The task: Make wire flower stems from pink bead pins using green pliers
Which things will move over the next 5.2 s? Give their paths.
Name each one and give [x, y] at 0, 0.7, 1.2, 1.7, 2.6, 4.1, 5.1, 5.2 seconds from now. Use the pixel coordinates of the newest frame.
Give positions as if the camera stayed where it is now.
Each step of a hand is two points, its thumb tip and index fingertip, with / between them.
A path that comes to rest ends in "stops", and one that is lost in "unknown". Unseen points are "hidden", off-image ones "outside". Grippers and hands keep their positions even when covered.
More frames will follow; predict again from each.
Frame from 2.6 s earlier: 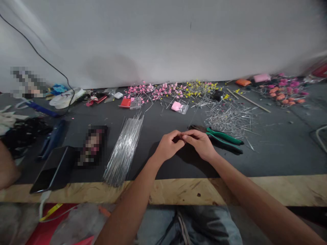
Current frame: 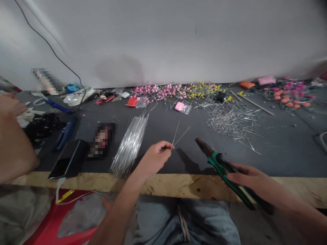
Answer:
green-handled pliers: [226, 170] [218, 181] [216, 186] [212, 184] [211, 185] [217, 173] [222, 152] [222, 152]
straight thin silver wire: [175, 144] [183, 154] [181, 162] [187, 162] [188, 161] [169, 157] [178, 160] [180, 159]
left hand: [170, 152]/[174, 151] [187, 158]/[197, 156] [182, 163]/[180, 157] [183, 166]/[185, 164] [182, 166]/[183, 165] [171, 155]/[172, 155] [185, 159]/[186, 160] [186, 160]/[187, 161]
right hand: [226, 173]/[219, 172] [214, 192]/[204, 177] [215, 199]/[205, 179] [213, 201]/[202, 180] [214, 204]/[199, 183] [216, 186]/[209, 175] [219, 166]/[212, 166] [218, 169]/[211, 170]

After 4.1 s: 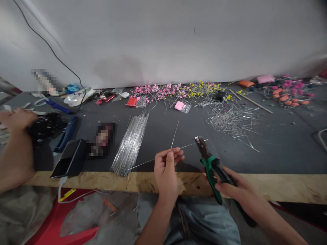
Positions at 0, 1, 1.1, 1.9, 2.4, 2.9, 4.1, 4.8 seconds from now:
green-handled pliers: [216, 170] [221, 149] [221, 149] [223, 152] [224, 153] [223, 152] [230, 130] [230, 130]
straight thin silver wire: [169, 154] [178, 158] [179, 157] [171, 120] [166, 117] [163, 115] [193, 127] [195, 125]
left hand: [171, 153]/[172, 153] [184, 157]/[185, 158] [185, 157]/[186, 159] [179, 127]/[179, 126] [166, 117]/[167, 116] [166, 116]/[167, 115] [191, 136]/[193, 136] [176, 129]/[183, 129]
right hand: [215, 183]/[208, 172] [218, 164]/[211, 163] [217, 167]/[210, 168] [221, 151]/[216, 150] [234, 117]/[232, 117] [222, 162]/[229, 156] [196, 122]/[194, 121] [194, 120]/[192, 120]

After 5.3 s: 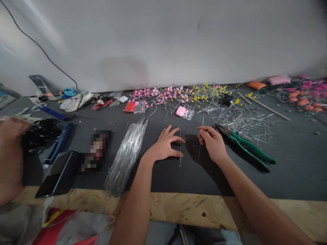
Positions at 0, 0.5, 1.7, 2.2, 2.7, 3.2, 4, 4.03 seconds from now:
thin silver wire with hooked end: [180, 147] [182, 145] [170, 140] [165, 148] [166, 147] [168, 147] [165, 141] [165, 141]
straight thin silver wire: [201, 136] [201, 137] [202, 137] [201, 137] [202, 137] [202, 137] [194, 143] [194, 143]
left hand: [183, 157]/[184, 145] [181, 163]/[185, 156] [186, 151]/[187, 152] [186, 150]/[187, 153] [185, 152]/[188, 151] [187, 153]/[188, 153] [181, 135]/[184, 133] [180, 135]/[183, 133]
right hand: [200, 131]/[198, 130] [200, 130]/[197, 130] [201, 130]/[199, 129] [202, 130]/[199, 129] [202, 129]/[199, 129] [202, 129]/[199, 128] [193, 138]/[188, 133] [192, 138]/[188, 134]

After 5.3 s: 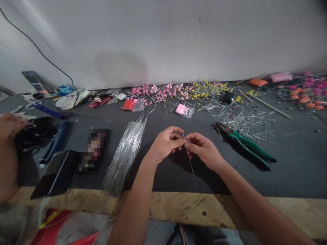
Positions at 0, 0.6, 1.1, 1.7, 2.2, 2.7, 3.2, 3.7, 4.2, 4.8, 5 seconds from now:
thin silver wire with hooked end: [170, 139] [170, 139] [172, 134] [170, 134] [169, 133] [168, 135] [167, 136] [168, 136] [168, 135] [168, 134] [169, 132]
straight thin silver wire: [190, 160] [194, 152] [198, 150] [195, 149] [196, 152] [193, 146] [189, 154] stops
left hand: [186, 141]/[184, 133] [185, 137]/[189, 131] [193, 136]/[190, 132] [190, 133]/[189, 133] [191, 135]/[190, 136] [190, 136]/[189, 138] [192, 137]/[189, 137] [194, 138]/[192, 138] stops
right hand: [186, 144]/[185, 141] [191, 137]/[190, 137] [195, 133]/[195, 134] [192, 135]/[192, 135] [189, 139]/[191, 138] [192, 137]/[192, 136] [193, 137]/[192, 139] [195, 136]/[194, 138] [195, 137]/[195, 139] stops

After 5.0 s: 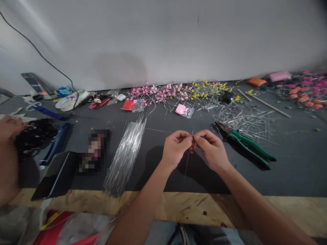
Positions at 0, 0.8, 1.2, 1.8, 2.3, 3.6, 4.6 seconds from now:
thin silver wire with hooked end: [169, 132] [172, 133] [173, 131] [170, 129] [170, 134] [172, 143] [171, 130]
straight thin silver wire: [188, 155] [197, 142] [198, 143] hidden hidden hidden hidden
left hand: [193, 138]/[192, 140] [196, 142]/[195, 143] [197, 144]/[194, 144] [191, 137]/[190, 139] [194, 138]/[193, 138] [193, 141]/[196, 143] [195, 138]/[195, 140]

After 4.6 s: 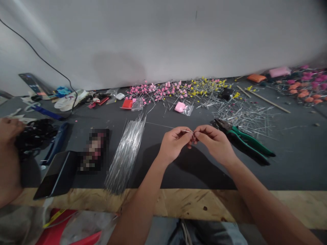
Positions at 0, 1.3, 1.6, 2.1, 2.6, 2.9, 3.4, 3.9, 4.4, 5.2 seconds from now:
thin silver wire with hooked end: [170, 127] [170, 129] [169, 132] [170, 138] [169, 129] [171, 132] [171, 130] [173, 129] [172, 130] [170, 128]
right hand: [196, 133]/[194, 136] [192, 137]/[192, 132] [193, 136]/[193, 133] [195, 132]/[193, 136] [194, 134]/[193, 138] [194, 134]/[195, 139] [195, 136]/[195, 141] [197, 138]/[196, 143] [197, 137]/[200, 140] [193, 138]/[196, 132]

